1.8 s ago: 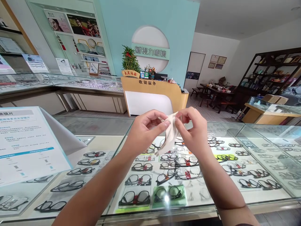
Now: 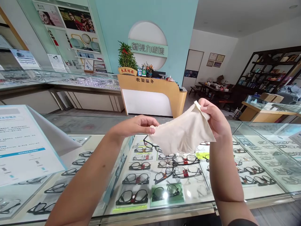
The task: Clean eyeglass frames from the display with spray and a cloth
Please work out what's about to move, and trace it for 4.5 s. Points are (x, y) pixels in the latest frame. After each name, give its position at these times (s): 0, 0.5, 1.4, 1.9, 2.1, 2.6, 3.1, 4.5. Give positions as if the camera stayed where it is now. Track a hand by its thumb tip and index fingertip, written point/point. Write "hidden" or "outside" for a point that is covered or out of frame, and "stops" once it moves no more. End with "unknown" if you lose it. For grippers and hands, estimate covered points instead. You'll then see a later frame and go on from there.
cream cleaning cloth: (182, 131) (159, 128) (157, 125) (155, 125) (156, 123) (165, 124) (168, 125) (154, 158)
left hand: (156, 131)/(158, 131) (143, 110)/(137, 113) (140, 114)/(135, 113) (138, 113)/(134, 112) (139, 112)/(133, 112) (146, 113)/(141, 115) (149, 117)/(144, 118) (127, 166)/(121, 165)
right hand: (199, 108)/(202, 109) (186, 119)/(186, 119) (181, 119)/(182, 120) (182, 112)/(186, 118) (183, 111)/(186, 117) (187, 109)/(189, 115) (189, 110)/(191, 116) (170, 136)/(179, 143)

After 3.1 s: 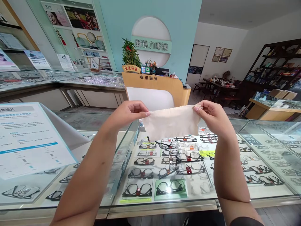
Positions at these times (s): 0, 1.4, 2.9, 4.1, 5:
cream cleaning cloth: (171, 122) (158, 155) (128, 174) (135, 171) (139, 174)
left hand: (152, 114)/(147, 115) (132, 161)/(126, 160) (75, 167)/(79, 167) (116, 161)/(114, 161) (140, 152)/(141, 150)
right hand: (193, 107)/(195, 113) (174, 133)/(182, 140) (174, 144)/(177, 150) (103, 216)/(108, 206) (150, 187)/(150, 180)

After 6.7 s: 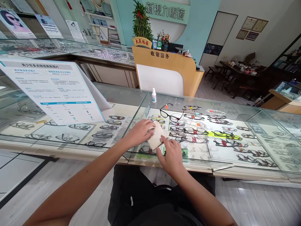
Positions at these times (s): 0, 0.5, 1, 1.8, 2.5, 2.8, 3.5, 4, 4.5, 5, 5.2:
cream cleaning cloth: (156, 136) (156, 139) (156, 137) (155, 136) (154, 134) (154, 135) (154, 136) (153, 136) (162, 143) (169, 143) (164, 145)
left hand: (153, 130)/(155, 129) (157, 132)/(166, 136) (157, 128)/(155, 128) (159, 125)/(156, 123) (154, 124)/(156, 118) (152, 128)/(153, 119) (150, 135)/(150, 130) (152, 152)/(150, 150) (151, 123)/(147, 127) (164, 143)/(165, 142) (160, 138)/(163, 138)
right hand: (158, 147)/(161, 137) (158, 149)/(157, 140) (160, 151)/(159, 141) (161, 149)/(162, 141) (159, 151)/(158, 143) (159, 151)/(158, 144) (163, 144)/(161, 138) (167, 140)/(166, 143) (176, 122)/(174, 127) (174, 127)/(176, 130) (172, 129)/(173, 133)

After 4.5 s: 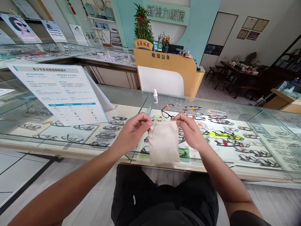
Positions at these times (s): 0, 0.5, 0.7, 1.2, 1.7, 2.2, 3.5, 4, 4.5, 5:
cream cleaning cloth: (164, 142) (171, 143) (167, 144) (155, 146) (157, 118) (202, 84) (185, 81) (187, 82) (181, 72) (180, 70)
black eyeglasses with orange tag: (171, 115) (171, 115) (171, 115) (171, 115) (178, 97) (200, 70) (191, 75) (191, 74) (190, 78) (183, 87)
left hand: (153, 123)/(149, 127) (165, 142)/(167, 142) (162, 138)/(164, 138) (148, 138)/(153, 132) (146, 112)/(148, 111) (199, 86)/(194, 79) (189, 80)/(188, 81) (193, 84)/(189, 82) (176, 66)/(177, 79) (184, 75)/(181, 79)
right hand: (177, 122)/(175, 126) (175, 127)/(177, 130) (173, 129)/(174, 133) (169, 116)/(171, 116) (178, 96)/(176, 100) (204, 70)/(198, 73) (191, 76)/(186, 80) (193, 75)/(188, 80) (194, 77)/(190, 81) (182, 87)/(180, 91)

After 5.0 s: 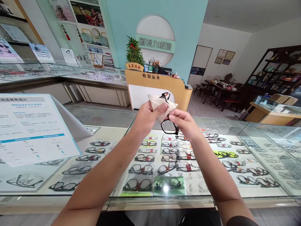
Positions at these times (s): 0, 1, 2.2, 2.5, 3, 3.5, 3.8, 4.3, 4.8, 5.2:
cream cleaning cloth: (161, 107) (160, 111) (155, 139) stops
black eyeglasses with orange tag: (169, 116) (176, 109) (183, 111) (184, 113) (188, 117) (177, 91) (173, 93) (173, 94) stops
left hand: (169, 105)/(168, 106) (159, 98)/(160, 106) (156, 125)/(153, 123) (176, 120)/(172, 91) (178, 123)/(175, 101) (167, 99)/(157, 78) (164, 100)/(152, 83) (166, 100)/(155, 86) (170, 103)/(156, 87) (170, 104)/(157, 86)
right hand: (169, 116)/(167, 120) (177, 108)/(175, 112) (185, 109)/(184, 114) (187, 111)/(186, 117) (191, 113)/(189, 119) (192, 105)/(204, 87) (186, 104)/(195, 92) (185, 103)/(191, 95) (181, 106)/(190, 99) (181, 107)/(189, 100)

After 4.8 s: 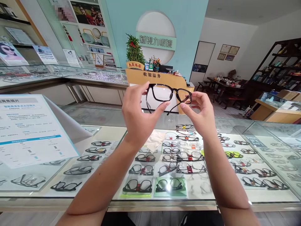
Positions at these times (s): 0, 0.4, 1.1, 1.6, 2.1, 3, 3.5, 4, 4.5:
left hand: (168, 102)/(151, 84) (167, 102)/(152, 82) (167, 101)/(154, 84) (168, 102)/(158, 90) (168, 103)/(153, 89) (171, 104)/(154, 89) (167, 102)/(153, 87) (166, 101)/(154, 88) (166, 101)/(151, 87)
right hand: (180, 105)/(190, 97) (180, 105)/(189, 98) (180, 104)/(196, 94) (182, 104)/(198, 89) (182, 103)/(193, 93) (182, 105)/(189, 95) (180, 104)/(194, 92) (182, 103)/(195, 92) (183, 104)/(192, 92)

